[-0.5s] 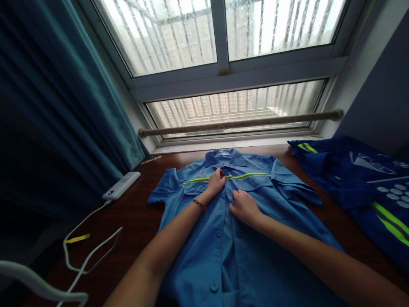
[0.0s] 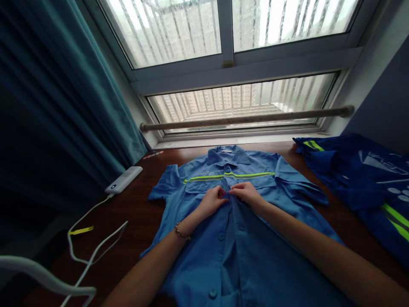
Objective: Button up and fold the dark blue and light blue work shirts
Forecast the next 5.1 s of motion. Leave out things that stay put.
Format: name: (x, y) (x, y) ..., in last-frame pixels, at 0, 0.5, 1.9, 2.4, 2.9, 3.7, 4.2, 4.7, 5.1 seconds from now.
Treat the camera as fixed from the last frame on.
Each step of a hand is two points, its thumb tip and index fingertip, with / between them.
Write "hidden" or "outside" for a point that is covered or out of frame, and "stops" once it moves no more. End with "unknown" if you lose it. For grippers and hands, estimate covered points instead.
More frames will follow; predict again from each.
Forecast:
light blue work shirt: (233, 211) (231, 212) (231, 210) (232, 211) (232, 210) (233, 208) (237, 203) (235, 202) (233, 200)
left hand: (228, 202)/(226, 198) (229, 198)/(227, 196) (228, 193)/(220, 190) (233, 195)/(230, 200) (233, 198)/(236, 193) (233, 188)/(230, 193) (233, 209)/(233, 208) (230, 215)/(229, 216) (236, 210)/(230, 210)
right hand: (230, 192)/(229, 196) (228, 194)/(227, 194) (229, 191)/(231, 193) (231, 190)/(232, 192) (231, 188)/(233, 194) (230, 218)/(231, 213) (239, 219)/(242, 217) (238, 210)/(233, 213) (236, 209)/(229, 207)

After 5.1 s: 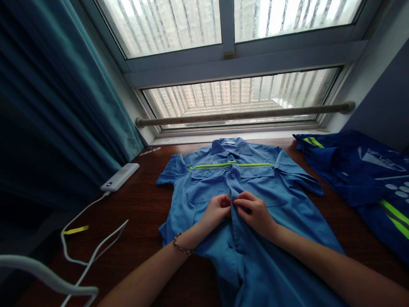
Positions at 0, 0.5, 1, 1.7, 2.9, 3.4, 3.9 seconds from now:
light blue work shirt: (235, 198) (236, 198) (237, 200) (237, 199) (241, 200) (243, 206) (245, 212)
left hand: (238, 208)/(232, 207) (236, 207)/(233, 207) (235, 205)/(228, 198) (235, 203)/(234, 190) (222, 245)/(214, 218) (145, 264)/(155, 242) (201, 288)/(213, 277)
right hand: (238, 206)/(231, 205) (237, 207)/(237, 208) (234, 210)/(239, 207) (236, 210)/(241, 218) unknown

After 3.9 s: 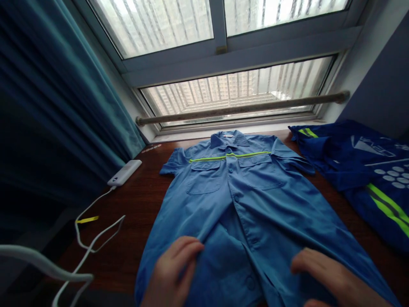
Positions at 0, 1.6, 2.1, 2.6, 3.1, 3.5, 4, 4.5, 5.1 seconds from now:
light blue work shirt: (235, 196) (230, 185) stops
left hand: (196, 257)/(206, 248) (224, 225)/(228, 225) (225, 220)/(225, 211) (233, 210)/(229, 208) (234, 197)/(229, 197) (234, 205)/(231, 205) (233, 201)/(228, 199) (234, 204)/(228, 197) (233, 208)/(231, 200)

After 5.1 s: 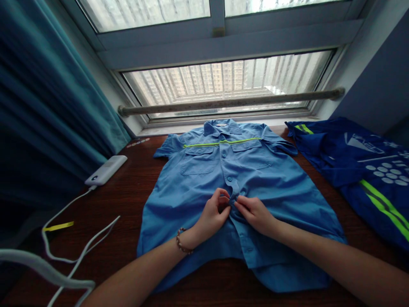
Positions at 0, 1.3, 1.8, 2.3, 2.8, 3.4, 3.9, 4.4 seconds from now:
left hand: (233, 208)/(230, 199) (233, 211)/(226, 199) (227, 213)/(228, 202) (234, 211)/(234, 197) (237, 211)/(236, 203) (241, 263)/(247, 253) (238, 275)/(240, 278) (240, 281)/(236, 281)
right hand: (235, 204)/(243, 213) (232, 208)/(239, 214) (231, 205)/(241, 214) (235, 195)/(242, 209) (254, 263)/(247, 261) (257, 257)/(265, 279) (248, 282)/(237, 284) (247, 281)/(238, 284)

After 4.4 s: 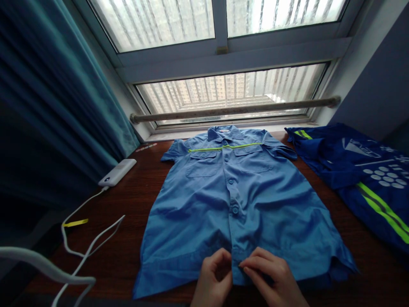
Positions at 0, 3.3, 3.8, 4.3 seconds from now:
light blue work shirt: (232, 186) hidden (238, 214) (238, 211)

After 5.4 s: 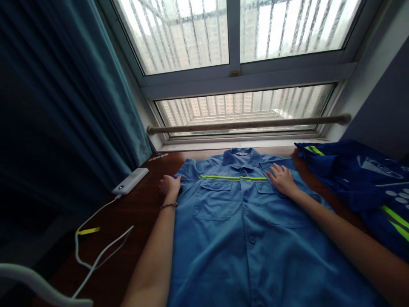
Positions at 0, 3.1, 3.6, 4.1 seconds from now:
light blue work shirt: (251, 229) (257, 191) (259, 216) (257, 220)
left hand: (181, 176)/(174, 177) (190, 173)/(188, 169) (188, 238)/(188, 233) (177, 245)/(179, 251)
right hand: (268, 173)/(270, 167) (315, 138)/(312, 136) (340, 223)/(332, 220) (353, 241)/(356, 248)

